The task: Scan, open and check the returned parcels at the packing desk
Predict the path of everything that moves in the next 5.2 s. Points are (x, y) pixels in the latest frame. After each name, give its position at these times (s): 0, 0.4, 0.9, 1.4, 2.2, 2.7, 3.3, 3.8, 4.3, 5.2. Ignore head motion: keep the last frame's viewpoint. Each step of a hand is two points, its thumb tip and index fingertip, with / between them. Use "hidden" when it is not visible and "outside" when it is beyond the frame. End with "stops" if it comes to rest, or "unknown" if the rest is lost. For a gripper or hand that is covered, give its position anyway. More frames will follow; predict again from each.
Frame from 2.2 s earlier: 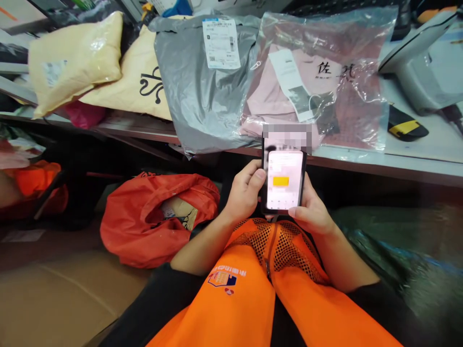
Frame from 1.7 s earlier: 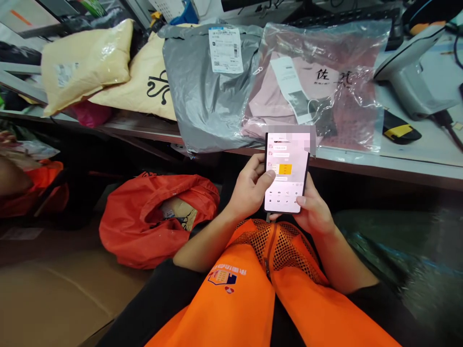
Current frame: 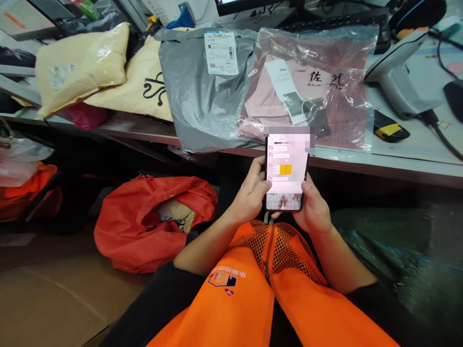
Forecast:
black smartphone: (287, 172) (287, 171) (332, 127) hidden hidden hidden hidden hidden hidden (295, 209)
left hand: (273, 181)/(274, 160) (285, 191)/(275, 160) (307, 138)/(297, 109) unknown
right hand: (300, 180)/(286, 170) (302, 179)/(286, 171) (442, 108)/(382, 93) unknown

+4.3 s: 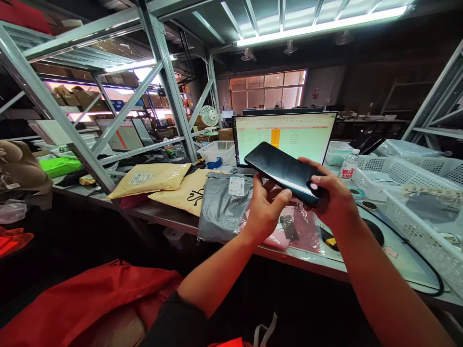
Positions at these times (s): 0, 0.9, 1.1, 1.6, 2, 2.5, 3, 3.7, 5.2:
black smartphone: (285, 173) (285, 314) (274, 305) (272, 302) (265, 295) (264, 271) (267, 273) (267, 272) (266, 285)
left hand: (294, 190)/(274, 174) (274, 305)/(284, 298) (265, 290)/(273, 291) (264, 281)/(269, 282) (255, 278)/(265, 276) (249, 264)/(260, 263) (252, 265)/(263, 265) (253, 264)/(262, 264) unknown
right hand: (310, 178)/(298, 159) (291, 339)/(283, 313) (282, 325)/(279, 301) (277, 321)/(278, 301) (269, 318)/(267, 293) (273, 291)/(267, 264) (271, 309)/(269, 263) (271, 308)/(270, 262) (284, 315)/(267, 277)

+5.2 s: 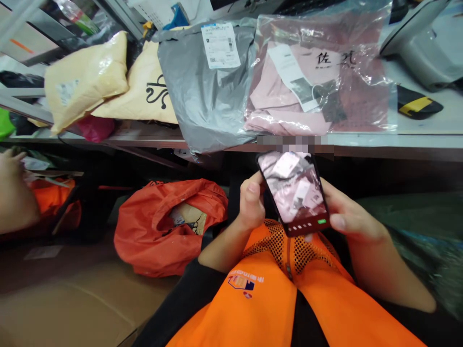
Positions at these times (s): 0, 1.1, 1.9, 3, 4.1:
black smartphone: (294, 190) (300, 171) (304, 166) (301, 168) (301, 169)
right hand: (327, 223)/(294, 179) (300, 208)/(302, 166) (301, 193)/(306, 160) (302, 203)/(303, 166) (306, 196)/(304, 167)

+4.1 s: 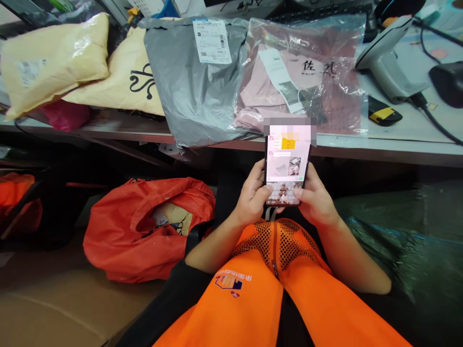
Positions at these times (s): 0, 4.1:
left hand: (274, 185)/(273, 159) (287, 232)/(282, 231)
right hand: (290, 190)/(289, 164) (295, 228)/(291, 223)

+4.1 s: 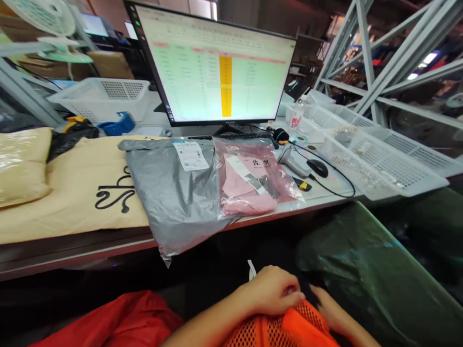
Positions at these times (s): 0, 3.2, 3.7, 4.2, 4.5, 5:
left hand: (304, 303)/(298, 305) (209, 157)/(210, 150) (208, 158)/(212, 148) (208, 156)/(209, 149) stops

